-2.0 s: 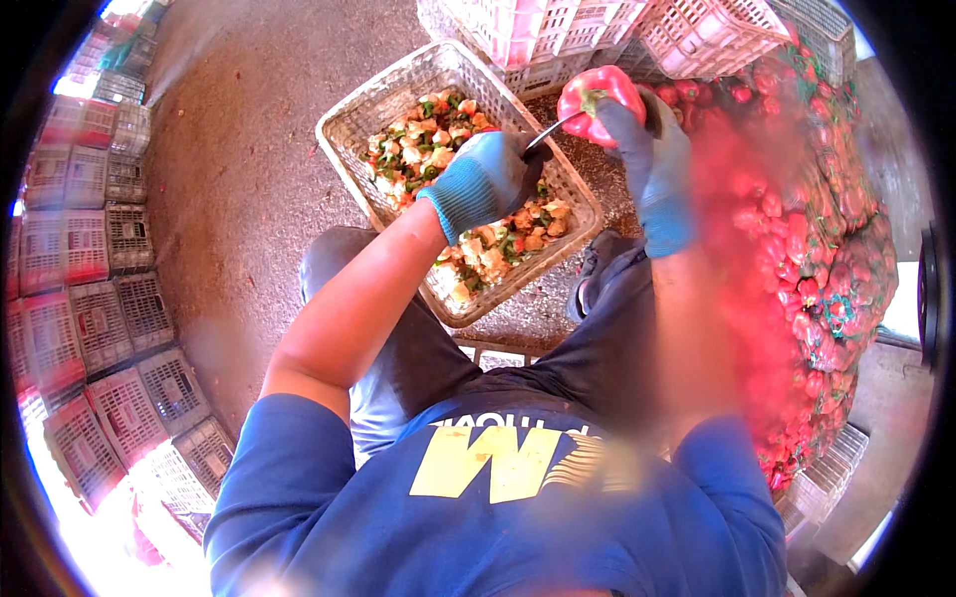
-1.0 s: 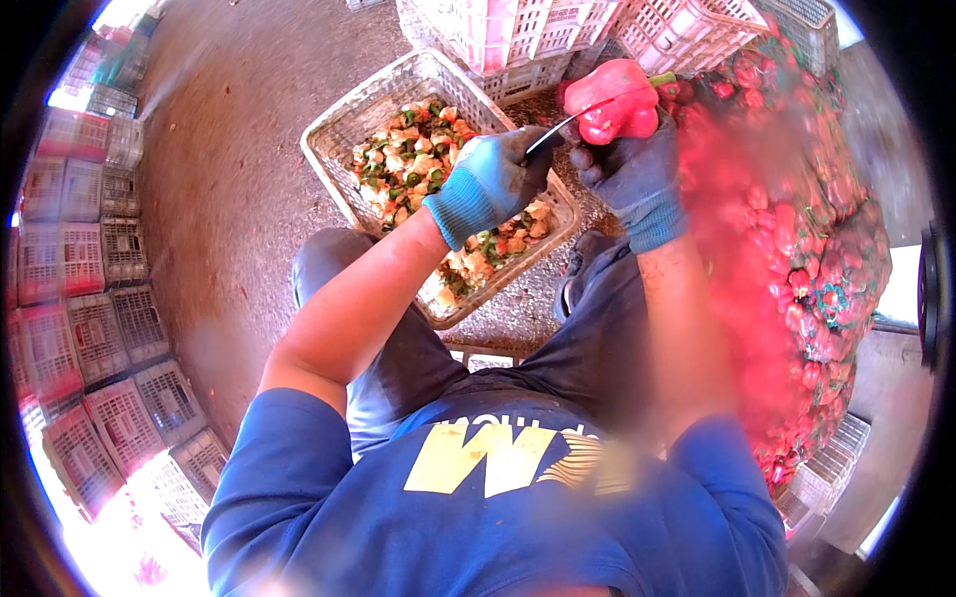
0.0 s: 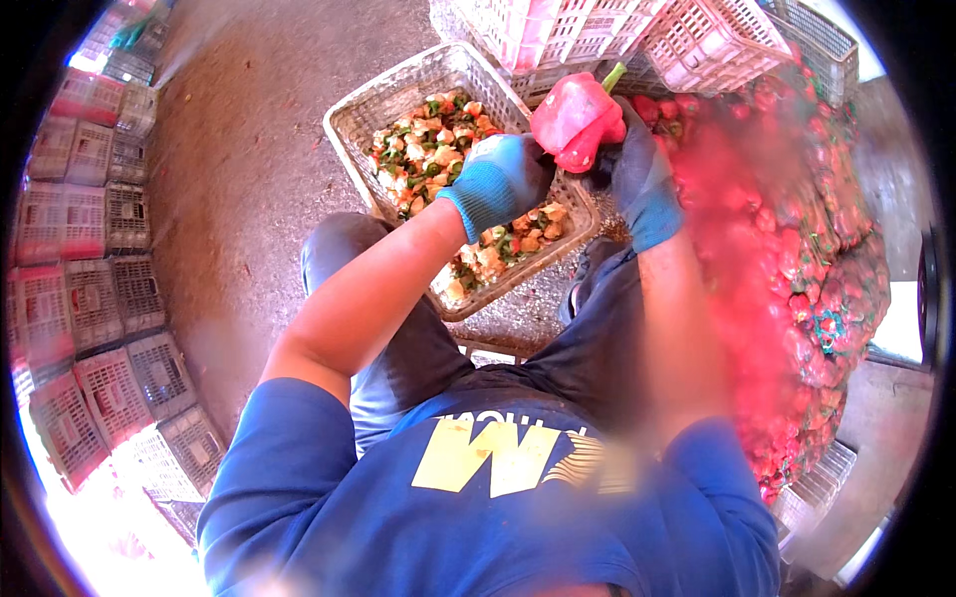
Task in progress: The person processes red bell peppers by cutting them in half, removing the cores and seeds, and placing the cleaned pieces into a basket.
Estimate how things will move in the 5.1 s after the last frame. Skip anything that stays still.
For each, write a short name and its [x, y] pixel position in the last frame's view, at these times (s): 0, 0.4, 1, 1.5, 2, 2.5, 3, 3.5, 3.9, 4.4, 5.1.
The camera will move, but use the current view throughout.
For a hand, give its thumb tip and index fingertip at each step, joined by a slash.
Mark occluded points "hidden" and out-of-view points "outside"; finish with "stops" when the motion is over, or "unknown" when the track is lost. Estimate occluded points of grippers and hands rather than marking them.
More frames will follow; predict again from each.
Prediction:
curved knife with wooden handle: [549, 126] [539, 121] [527, 140] [537, 148] [528, 116] [481, 89] [477, 89] [459, 98] [411, 84] [425, 68] [489, 81]
red bell pepper with long stem: [577, 119] [563, 96] [552, 109] [568, 120] [564, 141] [558, 135] [564, 138] [511, 120] [469, 97] [485, 89] [528, 99]
hollow red pepper half: hidden hidden hidden hidden hidden hidden hidden [641, 167] [577, 185] hidden hidden
left hand: [554, 166]/[544, 162] [542, 143]/[538, 140] [526, 155]/[519, 156] [528, 174]/[515, 177] [563, 150]/[541, 109] [516, 118]/[516, 128] [519, 112]/[516, 122] [503, 113]/[505, 133] [455, 97]/[464, 99] [463, 84]/[469, 87] [518, 100]/[511, 82]
right hand: [622, 95]/[584, 115] [549, 128]/[597, 77] [530, 124]/[573, 94] [592, 104]/[575, 97] [569, 128]/[570, 117] [621, 136]/[583, 103] [636, 148]/[585, 111] [661, 154]/[607, 118] [585, 169]/[566, 161] outside [531, 109]/[552, 83]

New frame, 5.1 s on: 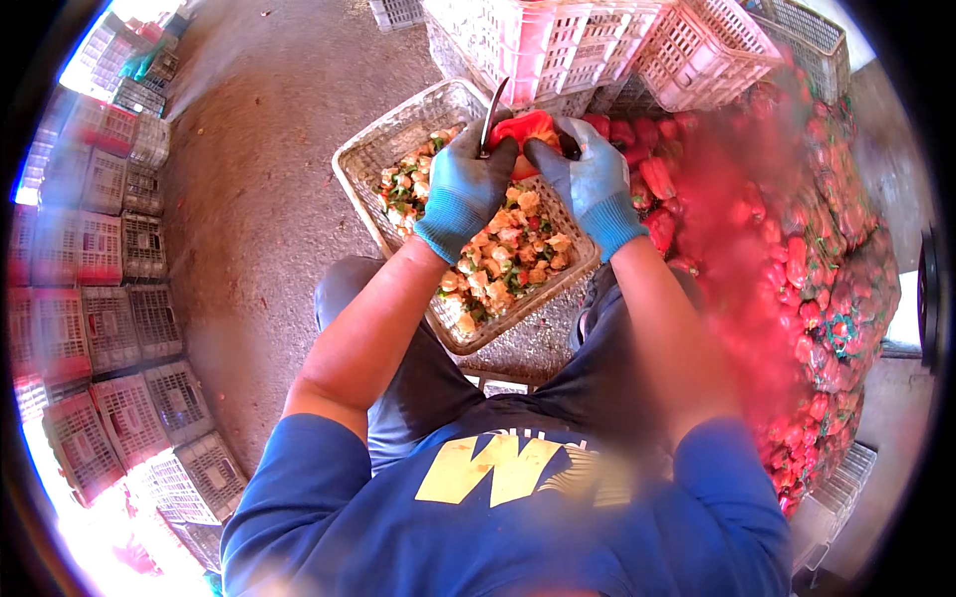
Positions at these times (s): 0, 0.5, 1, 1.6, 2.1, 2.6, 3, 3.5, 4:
curved knife with wooden handle: [488, 122] [521, 141] [466, 115] [472, 138] [446, 18] [558, 147] [497, 120] [510, 132] [504, 131]
red bell pepper with long stem: [526, 137] [544, 143] [523, 150] [522, 178] [536, 3] hidden hidden hidden hidden
pepper core with green stem: hidden hidden hidden [573, 188] [584, 181] [587, 177] [546, 138] [544, 148] [553, 170]
left hand: [516, 140]/[510, 122] [538, 153]/[530, 126] [506, 135]/[504, 131] [507, 158]/[506, 162] [497, 28]/[500, 19] [580, 184]/[593, 142] [535, 149]/[539, 143] [546, 154]/[539, 140] [543, 149]/[545, 160]
right hand: [530, 148]/[549, 119] [535, 147]/[557, 133] [548, 152]/[547, 132] [562, 200]/[567, 169] [586, 161]/[586, 155] [600, 141]/[572, 158] [566, 136]/[536, 146] [549, 169]/[541, 159] [557, 178]/[553, 183]

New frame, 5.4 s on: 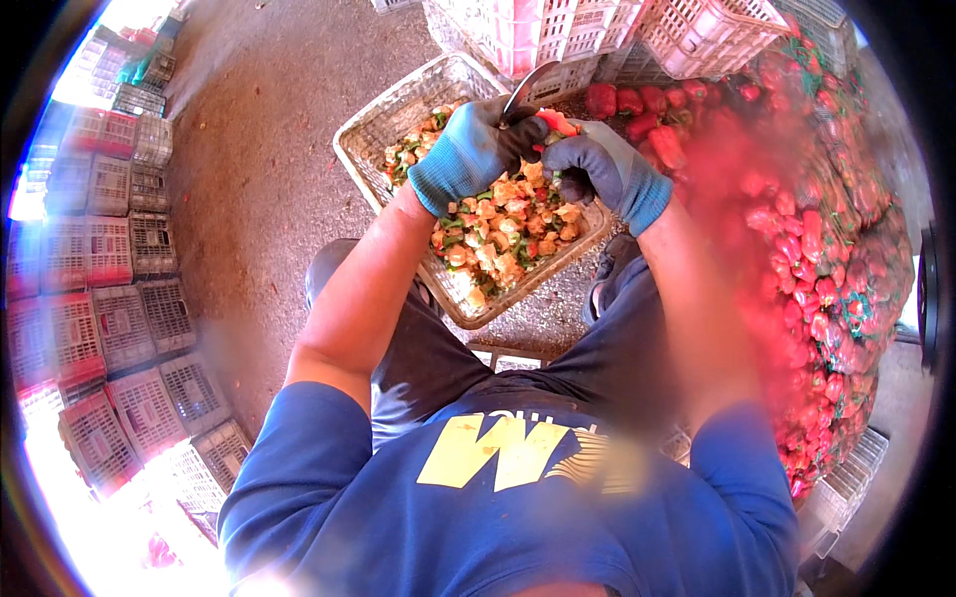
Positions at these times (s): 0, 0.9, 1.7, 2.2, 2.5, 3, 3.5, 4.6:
curved knife with wooden handle: [515, 97] [513, 95] [478, 89] [490, 86] [487, 89] [481, 91] [494, 95] [521, 65]
pepper core with green stem: [556, 128] [555, 141] [562, 108] [548, 112] [534, 121] [547, 128] [553, 116] [571, 105]
left hand: [546, 124]/[543, 124] [547, 121]/[547, 129] [514, 93]/[523, 102] [536, 104]/[533, 107] [534, 109]/[531, 119] [521, 110]/[533, 118] [538, 110]/[540, 119] [561, 91]/[547, 55]
right hand: [548, 154]/[540, 159] [553, 166]/[550, 168] [565, 105]/[552, 126] [546, 106]/[536, 133] [547, 111]/[550, 111] [574, 110]/[553, 114] [578, 101]/[559, 108] [587, 99]/[580, 96]

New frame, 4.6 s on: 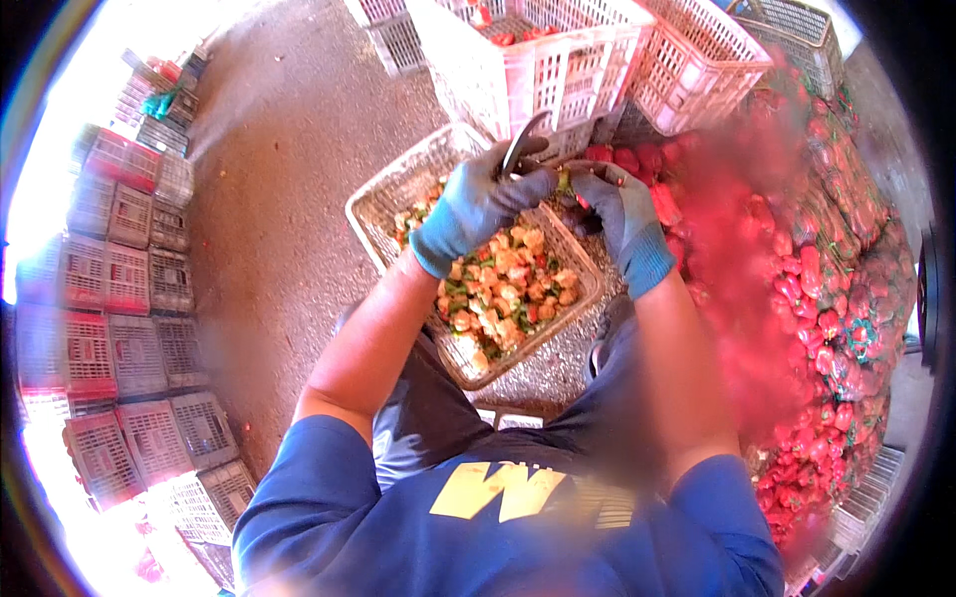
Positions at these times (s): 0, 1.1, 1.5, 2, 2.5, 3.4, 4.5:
curved knife with wooden handle: [514, 149] [477, 175] [419, 157] [405, 223] [437, 191] [420, 192] [538, 183]
left hand: [548, 175]/[539, 137] [487, 198]/[481, 180] [433, 177]/[438, 166] [415, 250]/[412, 240] [436, 219]/[432, 215] [417, 205]/[420, 217] [579, 215]/[566, 191]
right hand: [577, 176]/[572, 172] [536, 273]/[535, 275] [575, 27]/[566, 28] [664, 345]/[666, 350] [652, 384]/[665, 391] [667, 337]/[689, 329] [606, 213]/[589, 182]

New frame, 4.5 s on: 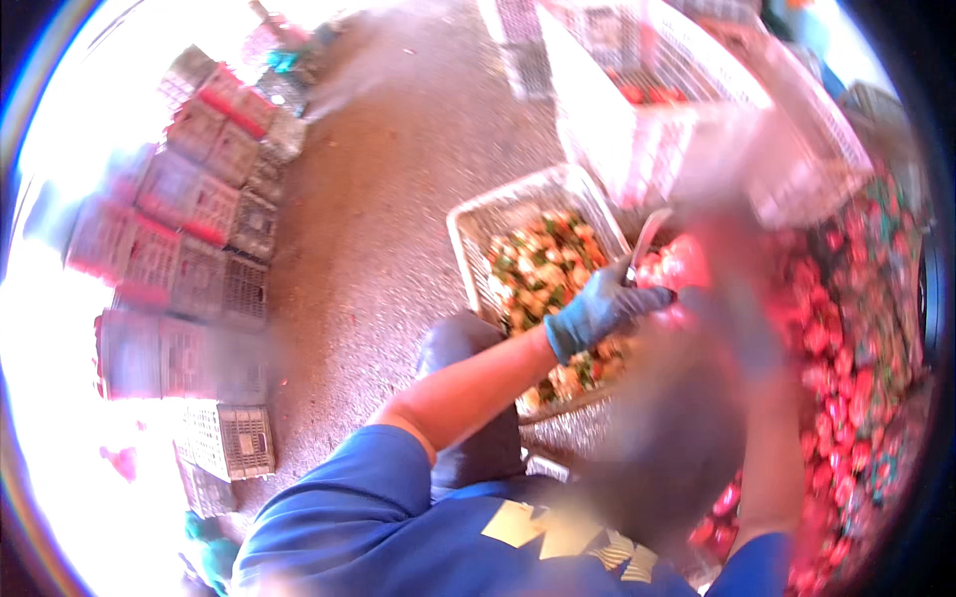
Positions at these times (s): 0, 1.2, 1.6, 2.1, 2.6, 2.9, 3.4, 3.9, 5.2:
curved knife with wooden handle: [641, 249] [576, 209] [567, 205] [593, 226] [611, 278] [614, 278] [626, 281] [626, 284] [623, 292]
red bell pepper with short stem: [677, 272] [621, 243] [626, 251] [665, 246] [661, 241] [661, 246] [665, 255] [655, 264] [656, 267]
left hand: [671, 292]/[665, 263] [599, 247]/[597, 226] [602, 240]/[603, 235] [607, 254]/[615, 256] [616, 300]/[620, 297] [620, 306]/[610, 309] [636, 302]/[628, 311] [633, 305]/[631, 303] [614, 307]/[613, 306]
right hand: [697, 297]/[688, 260] [641, 268]/[651, 222] [664, 261]/[664, 227] [682, 249]/[683, 229] [670, 248]/[692, 224] [657, 255]/[698, 225] [684, 254]/[685, 238] [696, 250]/[656, 241] [681, 254]/[666, 248]

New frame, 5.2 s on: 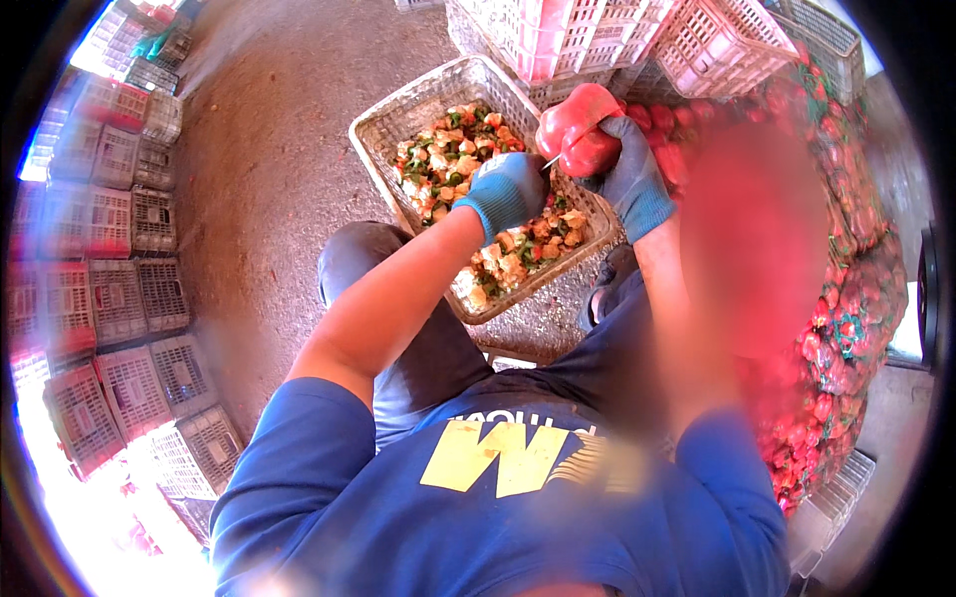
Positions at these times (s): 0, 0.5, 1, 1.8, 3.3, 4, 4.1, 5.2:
curved knife with wooden handle: [550, 163] [539, 128] [521, 126] [470, 110] [426, 100] [424, 90] [445, 86] hidden
red bell pepper with short stem: [581, 131] [594, 140] [569, 149] [561, 144] [488, 127] [484, 110] [498, 113] hidden
wide red pepper half: hidden hidden hidden [604, 165] [576, 196] outside outside hidden
left hand: [543, 178]/[541, 179] [575, 158]/[564, 128] [564, 162]/[551, 161] [502, 123]/[520, 145] [453, 109]/[470, 119] [461, 97]/[475, 122] [483, 102]/[488, 128] [556, 140]/[537, 155]
right hand: [608, 113]/[587, 114] [609, 127]/[611, 129] [594, 146]/[589, 135] [629, 155]/[600, 127] [580, 180]/[580, 167] [619, 13]/[594, 10] [580, 78]/[566, 68] [575, 139]/[574, 120]

